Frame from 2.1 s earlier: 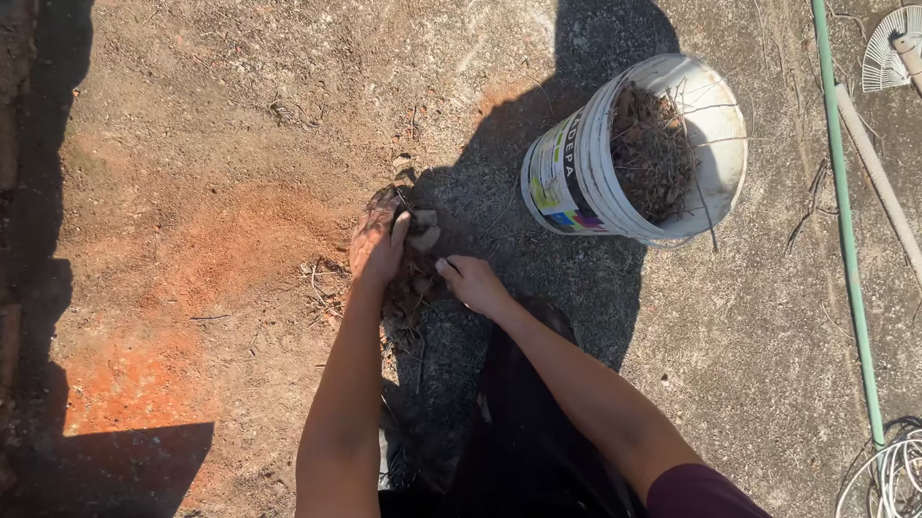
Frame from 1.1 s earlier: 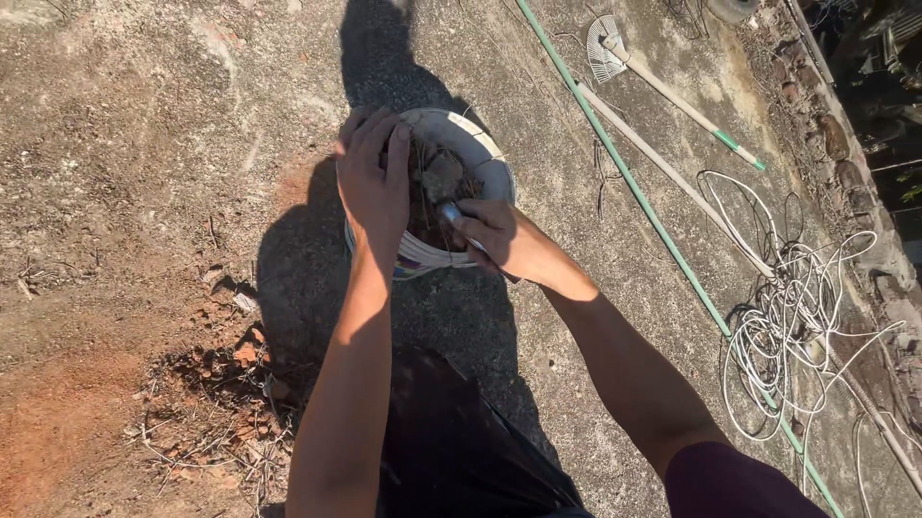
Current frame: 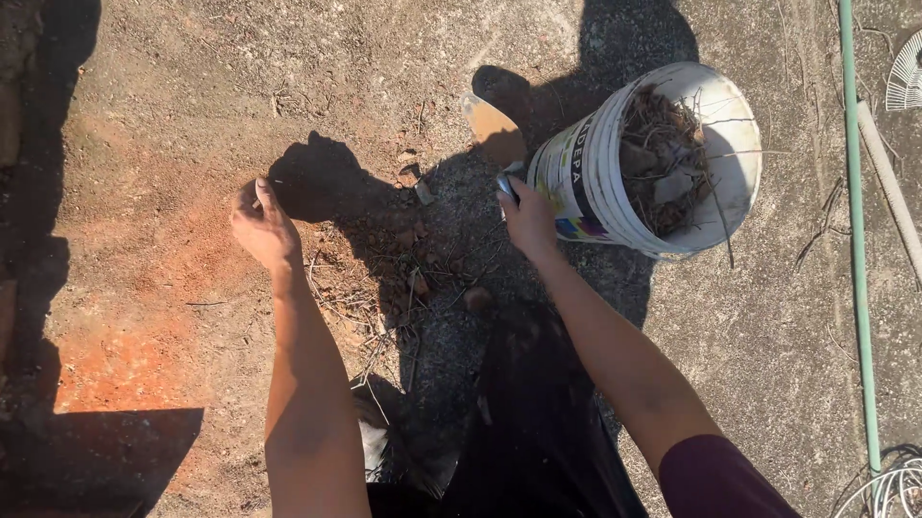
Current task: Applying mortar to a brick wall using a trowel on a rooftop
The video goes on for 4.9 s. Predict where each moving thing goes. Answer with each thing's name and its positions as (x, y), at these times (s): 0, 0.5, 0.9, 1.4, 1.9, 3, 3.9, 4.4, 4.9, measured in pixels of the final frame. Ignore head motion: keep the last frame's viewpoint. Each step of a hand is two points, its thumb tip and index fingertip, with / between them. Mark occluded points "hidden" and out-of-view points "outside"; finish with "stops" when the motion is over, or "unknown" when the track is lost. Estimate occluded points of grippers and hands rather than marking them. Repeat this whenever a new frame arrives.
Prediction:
pointed steel masonry trowel: (497, 134) (424, 134) (515, 147) (514, 172) (498, 158) (552, 98) outside outside outside
left hand: (258, 175)/(263, 184) (236, 153)/(221, 153) (291, 118)/(238, 102) (306, 130)/(261, 105) (308, 130)/(257, 92) outside/(386, 494) unknown
right hand: (503, 191)/(512, 177) (458, 182)/(463, 168) (517, 210)/(518, 200) (541, 229)/(528, 195) (511, 197)/(502, 185) (593, 168)/(564, 141) outside outside outside

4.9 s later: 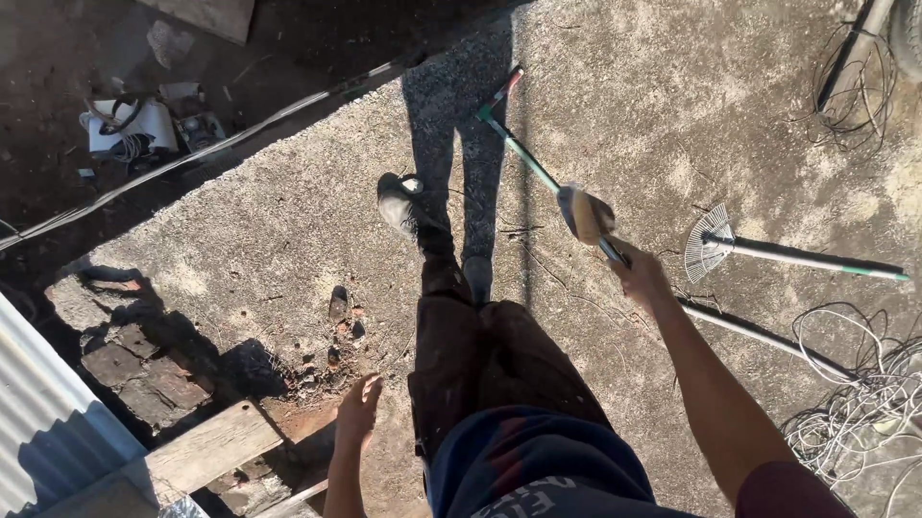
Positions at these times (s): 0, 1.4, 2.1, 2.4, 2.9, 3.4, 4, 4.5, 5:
pointed steel masonry trowel: (586, 216) (487, 84) (480, 73) (476, 77) (479, 90) (437, 141) (441, 137) stops
left hand: (380, 384)/(380, 378) (416, 203)/(424, 209) (414, 189)/(423, 197) (414, 184)/(425, 194) (455, 192)/(449, 201) (448, 197)/(447, 208) (445, 195)/(445, 206) (439, 189)/(436, 198) (421, 222)/(414, 243)
right hand: (611, 266)/(610, 241) (520, 91)/(508, 90) (512, 81)/(502, 77) (507, 84)/(497, 80) (504, 98)/(496, 92) (460, 164)/(476, 169) (466, 163)/(480, 167) (467, 161)/(481, 164) (465, 157)/(477, 159)

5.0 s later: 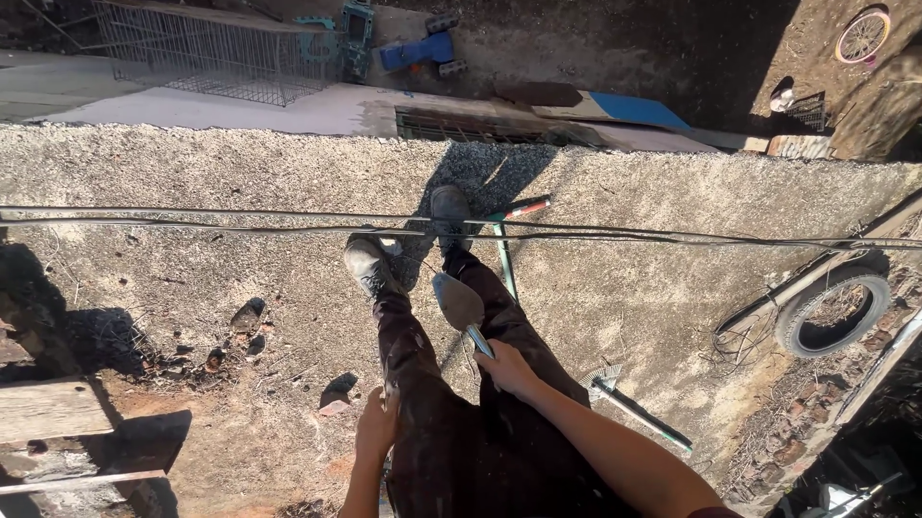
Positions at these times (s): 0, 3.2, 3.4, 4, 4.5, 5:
pointed steel masonry trowel: (460, 304) (454, 307) (457, 307) (461, 309) (447, 315) (431, 326)
right hand: (474, 355)/(484, 362) (469, 360)/(472, 360) (466, 359)/(477, 367) (479, 356)/(486, 355) (471, 362)/(479, 363) (450, 372)/(466, 376)

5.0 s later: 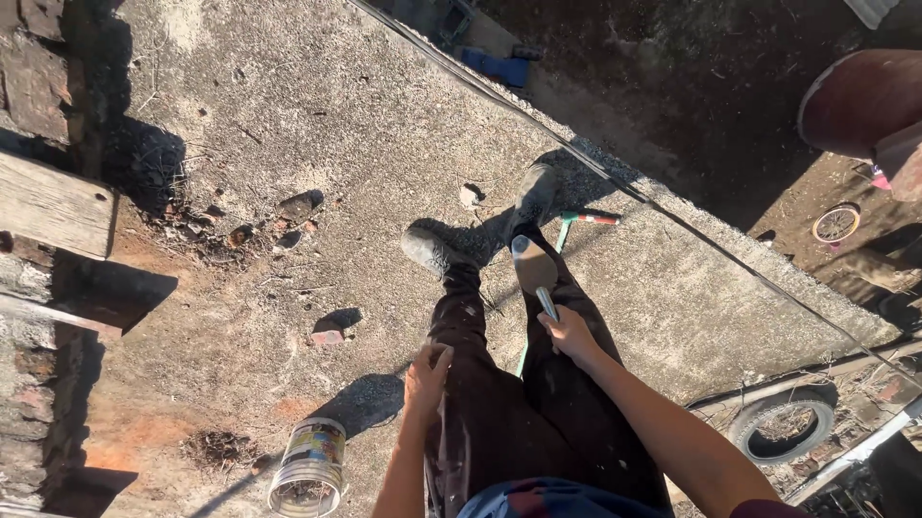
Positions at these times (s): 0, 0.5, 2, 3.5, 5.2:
pointed steel masonry trowel: (534, 268) (430, 241) (466, 218) (398, 429) outside
left hand: (450, 352)/(450, 353) (365, 387)/(366, 387) (485, 269)/(491, 299) (434, 443)/(457, 443) outside
right hand: (537, 315)/(547, 326) (458, 301)/(464, 299) (649, 441)/(645, 439) (604, 252)/(613, 249) outside

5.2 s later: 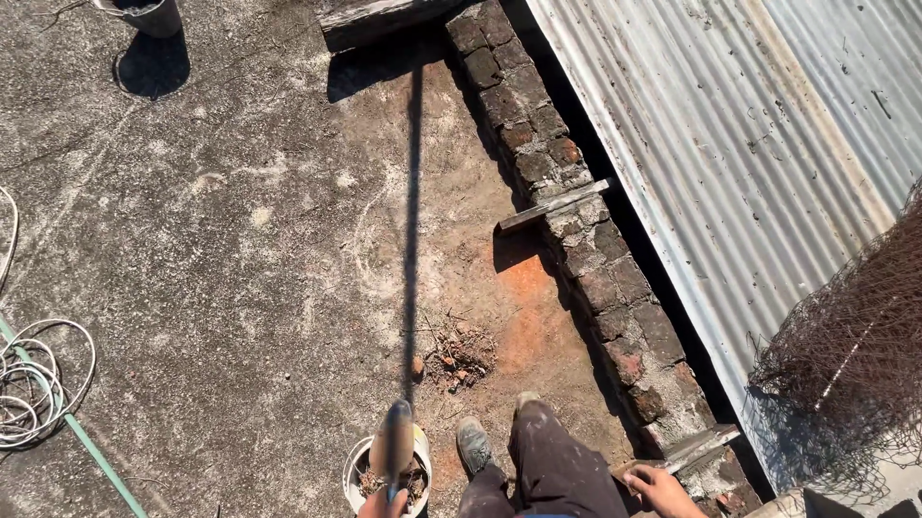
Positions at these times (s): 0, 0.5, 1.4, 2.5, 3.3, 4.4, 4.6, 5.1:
pointed steel masonry trowel: (393, 443) (356, 222) (330, 37) outside (201, 15) outside outside outside
gray bucket of mortar: (141, 11) (141, 11) (141, 11) (148, 35) outside outside outside outside
left hand: (404, 468)/(397, 481) (371, 248)/(376, 259) outside outside outside outside outside outside
right hand: (620, 473)/(624, 485) (436, 218)/(440, 227) (323, 57)/(324, 61) outside (163, 4)/(158, 5) outside outside outside

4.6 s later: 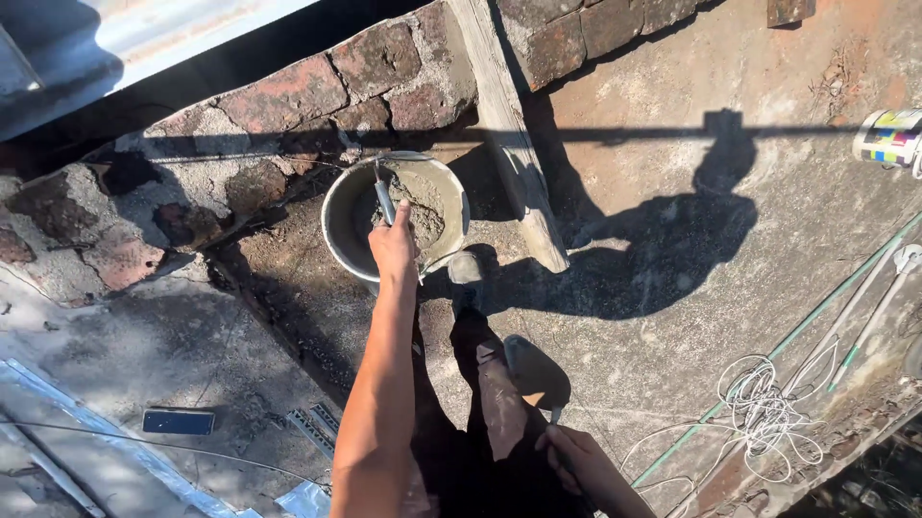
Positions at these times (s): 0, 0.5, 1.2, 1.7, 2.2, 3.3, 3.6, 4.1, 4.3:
pointed steel masonry trowel: (536, 374) (541, 306) (494, 226) (383, 298) (256, 355) (445, 180) (465, 154) (502, 66) (517, 46)
gray bucket of mortar: (395, 217) (406, 68) outside (426, 44) (446, 86) outside outside outside outside
left hand: (407, 196)/(409, 223) (400, 105)/(391, 129) (411, 29)/(390, 50) outside (395, 7)/(389, 23) outside outside outside outside
right hand: (549, 425)/(536, 446) (543, 345)/(533, 370) (467, 265)/(438, 281) (324, 337)/(283, 341) (196, 395)/(146, 404) (419, 185)/(398, 195) (435, 164)/(416, 177) (479, 95)/(473, 107) (504, 68)/(495, 86)

